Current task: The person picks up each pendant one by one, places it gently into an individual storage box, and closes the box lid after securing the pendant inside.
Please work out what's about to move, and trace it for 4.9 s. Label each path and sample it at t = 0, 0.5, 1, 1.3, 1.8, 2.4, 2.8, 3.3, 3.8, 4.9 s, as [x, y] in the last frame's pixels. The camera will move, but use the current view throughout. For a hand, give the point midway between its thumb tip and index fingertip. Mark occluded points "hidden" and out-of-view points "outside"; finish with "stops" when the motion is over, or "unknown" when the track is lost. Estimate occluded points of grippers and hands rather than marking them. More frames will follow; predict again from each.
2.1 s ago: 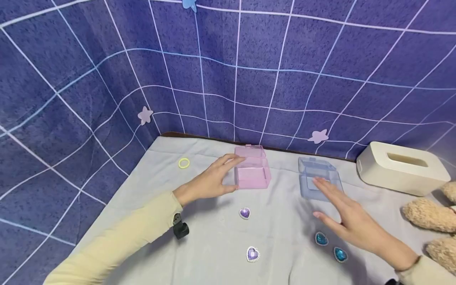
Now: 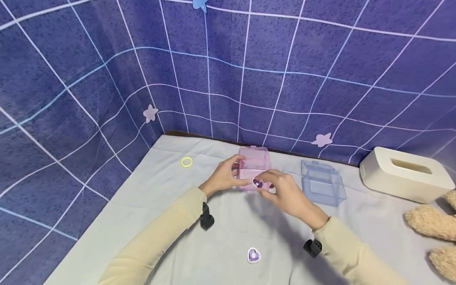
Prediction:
purple heart pendant: [258, 183] [254, 168] [248, 171] [246, 173] stops
purple heart pendant: [254, 255] [254, 255] [254, 255] [254, 255] [254, 255] [254, 255] [254, 255] [254, 255] [253, 256] [264, 170]
right hand: [251, 185] [248, 169] [243, 174] [243, 175] [243, 178] [245, 174] [250, 208] [245, 258] [246, 258] [257, 171]

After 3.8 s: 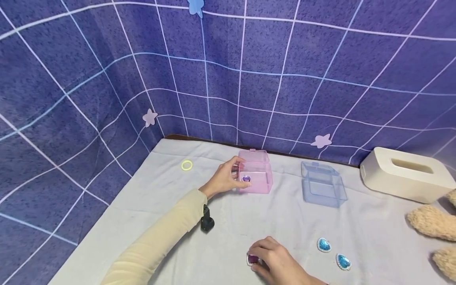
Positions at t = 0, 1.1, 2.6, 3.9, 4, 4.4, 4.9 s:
purple heart pendant: [253, 259] [263, 171] [258, 178] hidden hidden [257, 183] [257, 183]
left hand: [243, 174] [243, 174] [242, 174] [268, 164] [285, 167] [313, 185] [312, 181]
right hand: [245, 261] [256, 173] [252, 182] [316, 200] [323, 211] [324, 235] [316, 244]

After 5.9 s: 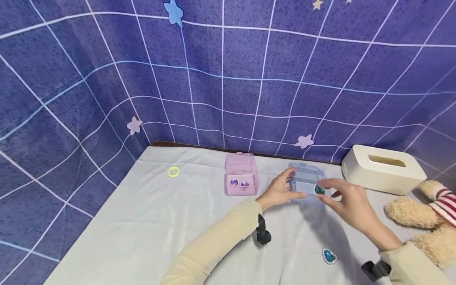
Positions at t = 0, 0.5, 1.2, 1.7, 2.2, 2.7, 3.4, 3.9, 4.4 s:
blue heart pendant: [319, 190] [311, 181] [300, 186] stops
blue heart pendant: [329, 256] [329, 256] [329, 256] [329, 256] [329, 256] [327, 254] [328, 255] [329, 248] [331, 213]
right hand: [313, 191] [305, 182] [294, 189] [297, 187] [313, 197] [323, 252] [320, 260] [320, 251] [322, 215]

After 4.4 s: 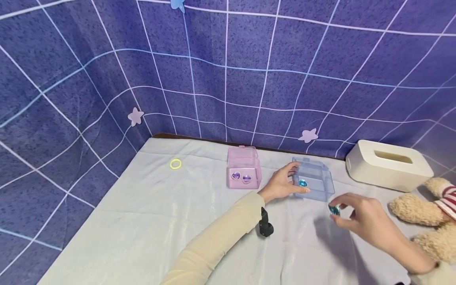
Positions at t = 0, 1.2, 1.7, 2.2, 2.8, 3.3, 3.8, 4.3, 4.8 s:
blue heart pendant: [335, 210] [314, 184] stops
left hand: [300, 177] [299, 177] [300, 178] [299, 178] [299, 178] [299, 177] [303, 178] [303, 176] [300, 166]
right hand: [326, 211] [309, 186] [310, 186] [324, 161] [327, 152] [325, 154] [319, 181] [314, 182] [315, 170]

